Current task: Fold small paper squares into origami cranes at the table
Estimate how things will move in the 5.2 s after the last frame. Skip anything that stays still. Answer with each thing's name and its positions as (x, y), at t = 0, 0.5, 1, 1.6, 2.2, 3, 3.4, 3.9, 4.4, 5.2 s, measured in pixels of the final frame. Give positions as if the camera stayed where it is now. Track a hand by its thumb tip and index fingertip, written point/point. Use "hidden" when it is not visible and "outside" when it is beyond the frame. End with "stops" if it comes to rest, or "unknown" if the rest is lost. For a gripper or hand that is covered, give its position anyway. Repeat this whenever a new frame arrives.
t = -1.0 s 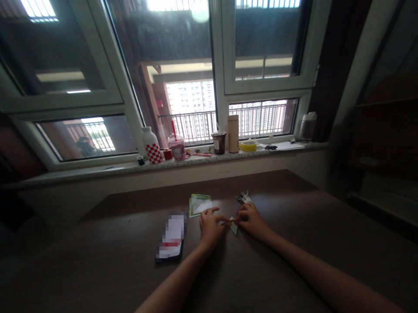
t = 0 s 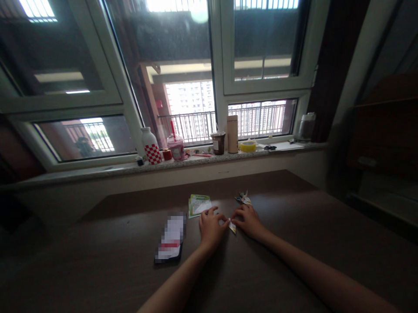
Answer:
left hand: (228, 221)/(227, 222) (229, 222)/(229, 220) (227, 223)/(228, 221) (231, 229)/(228, 225) (230, 229)/(228, 225) (230, 222)/(228, 222) (229, 222)/(229, 221) (227, 222)/(228, 221) (229, 224)/(228, 221) (234, 234)/(230, 226)
right hand: (232, 220)/(231, 219) (234, 220)/(231, 219) (234, 221)/(232, 220) (234, 228)/(232, 221) (235, 234)/(232, 221) (233, 220)/(232, 219) (233, 220)/(232, 219) (235, 220)/(232, 220) (235, 224)/(232, 221) (235, 224)/(232, 221)

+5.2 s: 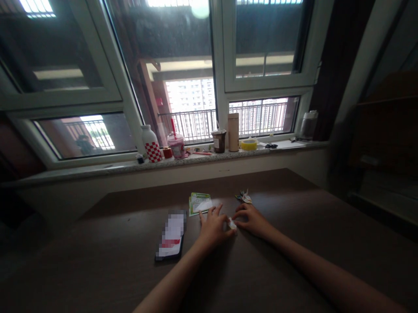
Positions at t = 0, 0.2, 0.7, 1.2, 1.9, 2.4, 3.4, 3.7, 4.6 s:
left hand: (235, 232)/(230, 224) (233, 232)/(229, 224) (229, 229)/(228, 223) (229, 229)/(229, 223) (226, 220)/(227, 221) (226, 220)/(226, 217) (229, 224)/(230, 222) stops
right hand: (235, 223)/(232, 220) (235, 226)/(232, 220) (234, 234)/(232, 219) (236, 227)/(233, 221) (235, 219)/(236, 220) (235, 219)/(235, 217) (234, 222)/(231, 223) stops

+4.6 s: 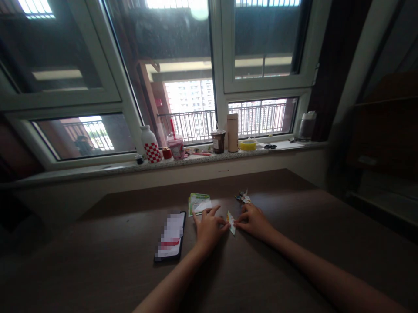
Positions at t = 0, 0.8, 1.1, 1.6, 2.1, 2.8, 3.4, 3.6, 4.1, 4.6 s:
left hand: (229, 226)/(228, 226) (227, 224)/(227, 222) (225, 224)/(226, 224) (225, 218)/(225, 220) (221, 217)/(223, 214) (226, 222)/(227, 218) stops
right hand: (235, 224)/(235, 223) (235, 224)/(235, 219) (234, 224)/(232, 219) (234, 221)/(236, 221) (239, 219)/(239, 221) (235, 222)/(231, 223) (235, 221)/(232, 222) (235, 222)/(229, 217) (234, 221)/(228, 217) (235, 215)/(230, 212)

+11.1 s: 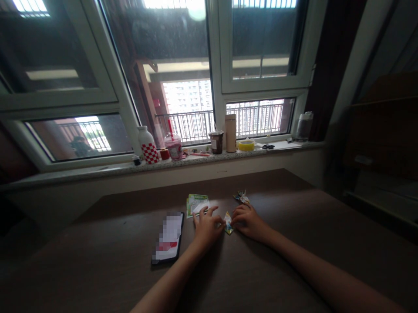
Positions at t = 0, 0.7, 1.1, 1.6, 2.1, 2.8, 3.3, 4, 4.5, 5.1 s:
right hand: (234, 226)/(231, 228) (232, 227)/(232, 228) (233, 224)/(233, 226) (234, 220)/(233, 222) (234, 224)/(230, 225) (233, 221)/(233, 223) (234, 220)/(232, 220) stops

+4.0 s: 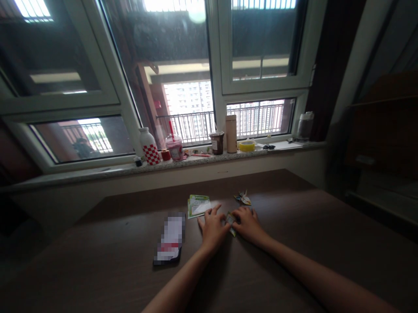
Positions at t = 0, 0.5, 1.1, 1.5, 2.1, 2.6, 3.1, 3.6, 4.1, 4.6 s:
left hand: (228, 223)/(228, 224) (227, 223)/(228, 224) (227, 224)/(227, 224) (226, 225)/(227, 224) (226, 224)/(227, 224) (226, 225)/(228, 224) (231, 227)/(228, 222) (232, 228)/(228, 224) stops

